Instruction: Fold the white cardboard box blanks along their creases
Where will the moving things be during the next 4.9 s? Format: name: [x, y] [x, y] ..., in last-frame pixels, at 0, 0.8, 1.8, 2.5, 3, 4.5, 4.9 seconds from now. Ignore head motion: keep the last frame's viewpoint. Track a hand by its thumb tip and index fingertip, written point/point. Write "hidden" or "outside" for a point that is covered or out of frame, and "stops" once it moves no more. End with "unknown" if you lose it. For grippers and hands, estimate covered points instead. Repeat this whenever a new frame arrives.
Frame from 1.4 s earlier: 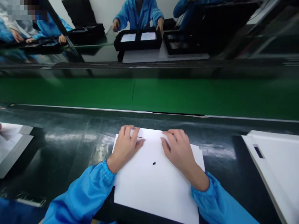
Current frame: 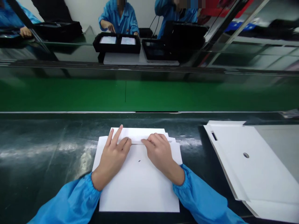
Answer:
left hand: [127, 145]/[132, 142] [124, 164]/[129, 147] [134, 148]/[139, 147] [136, 139]/[136, 135] [133, 140]/[131, 135] [115, 141]/[116, 141] [117, 139]/[112, 130]
right hand: [147, 140]/[143, 143] [162, 155]/[158, 142] [156, 147]/[151, 146] [149, 141]/[156, 132] [161, 141]/[166, 133] [134, 141]/[135, 142] [132, 140]/[139, 131]

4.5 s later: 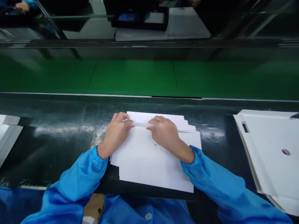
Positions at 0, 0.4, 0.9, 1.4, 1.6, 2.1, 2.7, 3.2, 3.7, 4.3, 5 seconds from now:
white cardboard box blank with a round hole: [155, 150] [154, 147] [157, 151] [157, 151] [157, 150] [156, 149] [157, 150] [155, 150] [156, 150] [155, 149] [160, 148]
left hand: [130, 124]/[131, 125] [131, 123]/[126, 114] [147, 129]/[151, 129] [150, 132]/[152, 133] [149, 132]/[152, 132] [150, 126]/[150, 130] [153, 127]/[155, 119] [154, 127]/[155, 119] [153, 127]/[153, 123] [149, 125]/[150, 119] [141, 120]/[141, 112]
right hand: [149, 125]/[150, 127] [147, 125]/[154, 116] [175, 132]/[171, 134] [174, 136]/[167, 134] [175, 134]/[168, 134] [170, 128]/[168, 130] [165, 128]/[167, 123] [164, 128]/[165, 121] [165, 128]/[165, 125] [172, 126]/[170, 123] [189, 123]/[182, 122]

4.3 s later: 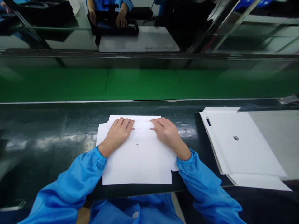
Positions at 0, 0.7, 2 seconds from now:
white cardboard box blank with a round hole: [137, 149] [141, 147] [143, 154]
left hand: [132, 127]/[133, 122] [123, 123]/[124, 116] [129, 129]/[130, 125]
right hand: [152, 126]/[150, 124] [164, 122]/[160, 122] [134, 130]/[132, 126]

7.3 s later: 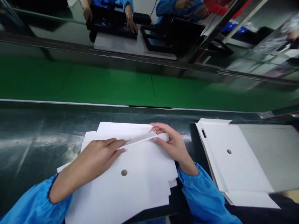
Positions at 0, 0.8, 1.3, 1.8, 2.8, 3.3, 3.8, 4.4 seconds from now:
white cardboard box blank with a round hole: [125, 175] [135, 177] [133, 181] [134, 177] [134, 176] [136, 177] [134, 177] [134, 175]
left hand: [122, 146]/[124, 143] [117, 142]/[119, 134] [118, 143]/[121, 141] [118, 143]/[117, 147] [129, 153]/[134, 145] [124, 149]/[132, 144] [126, 138]/[125, 137] [115, 136]/[114, 126]
right hand: [155, 136]/[153, 125] [157, 142]/[152, 139] [152, 143]/[148, 137] [152, 144]/[149, 140] [142, 153]/[140, 146] [149, 147]/[142, 145] [142, 140]/[144, 140] [149, 137]/[150, 131]

